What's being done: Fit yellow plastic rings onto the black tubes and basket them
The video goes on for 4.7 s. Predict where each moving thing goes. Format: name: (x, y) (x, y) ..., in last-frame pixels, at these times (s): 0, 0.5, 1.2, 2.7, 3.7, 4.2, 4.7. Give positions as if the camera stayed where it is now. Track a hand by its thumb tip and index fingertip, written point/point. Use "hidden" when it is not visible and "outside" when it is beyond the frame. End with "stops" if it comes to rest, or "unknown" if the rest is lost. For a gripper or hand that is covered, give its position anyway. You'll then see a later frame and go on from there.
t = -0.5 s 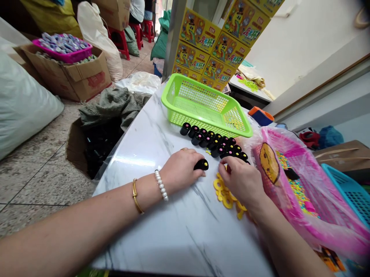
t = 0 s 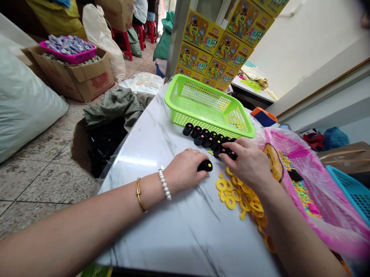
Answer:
black tube with yellow dot: (205, 165) (205, 167) (194, 153) (197, 161) (197, 162) (201, 170) (204, 177)
left hand: (207, 173)/(209, 163) (206, 176)/(209, 166) (193, 159)/(195, 152) (197, 168)/(202, 158) (194, 167)/(202, 161) (198, 176)/(206, 169) (199, 183)/(208, 176)
right hand: (223, 153)/(223, 146) (214, 147)/(216, 141) (221, 159)/(218, 158) (210, 153)/(208, 154) (216, 158)/(211, 153) (227, 167)/(224, 161) (222, 163)/(221, 162)

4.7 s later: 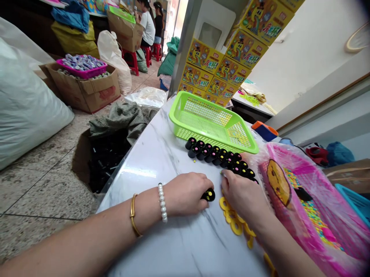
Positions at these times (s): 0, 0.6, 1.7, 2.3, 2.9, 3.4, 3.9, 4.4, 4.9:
black tube with yellow dot: (209, 195) (206, 190) (206, 186) (205, 179) (199, 176) (186, 164) (201, 183) (208, 199) (208, 214)
left hand: (204, 202)/(214, 195) (205, 198)/(212, 189) (206, 195)/(212, 186) (205, 186)/(217, 170) (197, 184)/(199, 174) (183, 172)/(186, 166) (199, 192)/(204, 187) (205, 208)/(215, 200) (211, 236)/(213, 217)
right hand: (227, 179)/(226, 178) (225, 179)/(224, 180) (226, 190)/(222, 186) (227, 191)/(226, 197) (211, 177)/(208, 174) (196, 163)/(194, 163) (212, 187)/(208, 185) (235, 204)/(230, 197) (233, 221)/(224, 206)

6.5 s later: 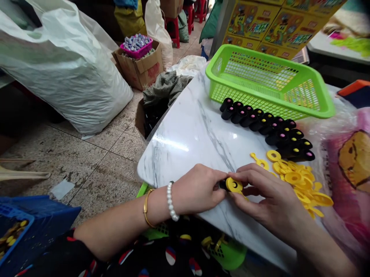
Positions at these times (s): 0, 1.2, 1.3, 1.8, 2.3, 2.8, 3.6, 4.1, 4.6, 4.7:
black tube with yellow dot: (225, 184) (226, 184) (228, 185) (232, 189) (230, 189) (235, 191) (231, 200) (228, 199) (165, 229) hidden
yellow plastic ring with tab: (234, 185) (234, 185) (234, 186) (233, 188) (235, 187) (240, 191) (232, 195) (233, 197) (169, 225) hidden
left hand: (226, 194)/(235, 188) (229, 195)/(235, 187) (236, 196)/(240, 188) (238, 181)/(243, 197) (242, 201)/(242, 200) (235, 199)/(248, 199) (241, 213)/(239, 206) (240, 214)/(234, 210) (164, 236)/(176, 215) (170, 217)/(185, 200)
right hand: (235, 191)/(231, 186) (236, 195)/(225, 178) (237, 195)/(225, 178) (236, 194)/(227, 176) (253, 194)/(246, 189) (247, 190)/(243, 186) (241, 195)/(242, 198) (234, 200)/(234, 194) (268, 166)/(262, 164) (270, 158)/(267, 157)

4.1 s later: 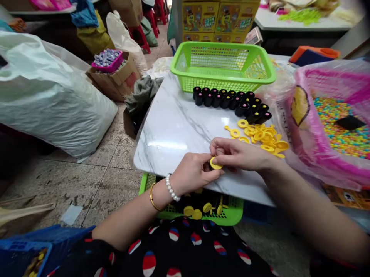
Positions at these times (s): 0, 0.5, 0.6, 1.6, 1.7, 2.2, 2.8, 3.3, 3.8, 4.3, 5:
black tube with yellow dot: (210, 164) (167, 199) hidden hidden hidden hidden hidden hidden hidden hidden hidden
yellow plastic ring with tab: (216, 162) (169, 196) hidden hidden hidden hidden hidden hidden hidden hidden hidden
black tube with pink dot: (199, 99) (199, 99) (199, 99) (198, 105) (201, 124) (205, 138) (204, 141) (205, 142) (205, 141) (204, 137) (207, 142)
yellow plastic ring with tab: (234, 133) (234, 133) (234, 133) (219, 138) (216, 139) (221, 132) (211, 141) (213, 142) (213, 143) (212, 138) (215, 143)
left hand: (221, 172)/(217, 171) (168, 205)/(173, 187) (167, 187)/(174, 170) (200, 111)/(199, 106) (201, 129)/(202, 123) (205, 146)/(209, 136) (208, 145)/(212, 139) (209, 145)/(206, 144) (211, 134)/(215, 144) (213, 141)/(214, 145) (212, 144)/(213, 147)
right hand: (213, 162)/(214, 158) (231, 128)/(230, 129) (236, 124)/(235, 125) (226, 139)/(221, 140) (227, 139)/(222, 139) (220, 131)/(222, 122) (211, 143)/(208, 134) (211, 142)/(205, 132) (210, 142)/(206, 134) (220, 144)/(213, 129) (207, 135)/(207, 134)

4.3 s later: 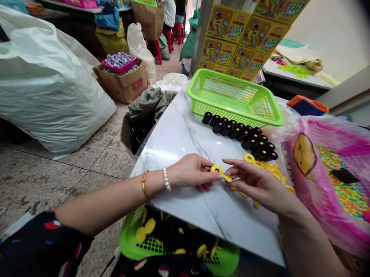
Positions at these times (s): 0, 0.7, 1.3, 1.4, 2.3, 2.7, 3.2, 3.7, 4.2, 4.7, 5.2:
black tube with pink dot: (212, 171) (213, 176) (223, 176) (221, 182) hidden hidden hidden hidden hidden hidden hidden
yellow plastic ring with tab: (218, 171) (220, 177) (225, 174) (224, 179) hidden hidden hidden hidden hidden hidden hidden
black tube with pink dot: (207, 118) (207, 118) (207, 118) (207, 118) (207, 118) (205, 117) (216, 174) (215, 177) (213, 180) stops
yellow plastic ring with tab: hidden hidden hidden (247, 198) (247, 198) (247, 190) (234, 185) (222, 176) (218, 178) (217, 179) (220, 180)
left hand: (222, 178)/(222, 181) (220, 181)/(221, 183) (225, 185)/(227, 176) (225, 184)/(227, 175) (199, 141)/(194, 136) (208, 123)/(203, 122) (213, 183)/(218, 169) (221, 190)/(219, 180) (225, 192)/(219, 189) (223, 180)/(222, 193) (222, 196)/(227, 189)
right hand: (230, 184)/(222, 163) (217, 171)/(214, 166) (231, 170)/(225, 158) (244, 163)/(237, 156) (240, 162)/(237, 158) (248, 193)/(240, 188) (236, 184)/(229, 181) (225, 174)/(228, 174) (220, 176)/(226, 176) (220, 177)/(221, 175) (221, 189)/(215, 174)

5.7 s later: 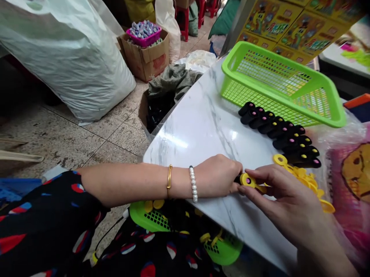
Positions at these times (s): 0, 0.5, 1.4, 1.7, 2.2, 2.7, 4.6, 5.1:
black tube with pink dot: (240, 179) (249, 179) (244, 177) (240, 177) (234, 178) (241, 181) hidden hidden
yellow plastic ring with tab: (248, 181) (251, 181) (254, 179) (252, 178) (244, 181) (242, 181) (199, 229) hidden
left hand: (246, 189)/(240, 179) (254, 179)/(249, 182) (248, 190)/(236, 181) (244, 187)/(243, 176) (237, 186)/(235, 176) (247, 177)/(252, 184) (195, 241)/(208, 221) (165, 210)/(175, 207)
right hand: (245, 186)/(246, 178) (247, 183)/(248, 182) (249, 189)/(242, 171) (249, 186)/(243, 168) (243, 188)/(244, 176) (240, 184)/(241, 176) (268, 173)/(258, 165) unknown

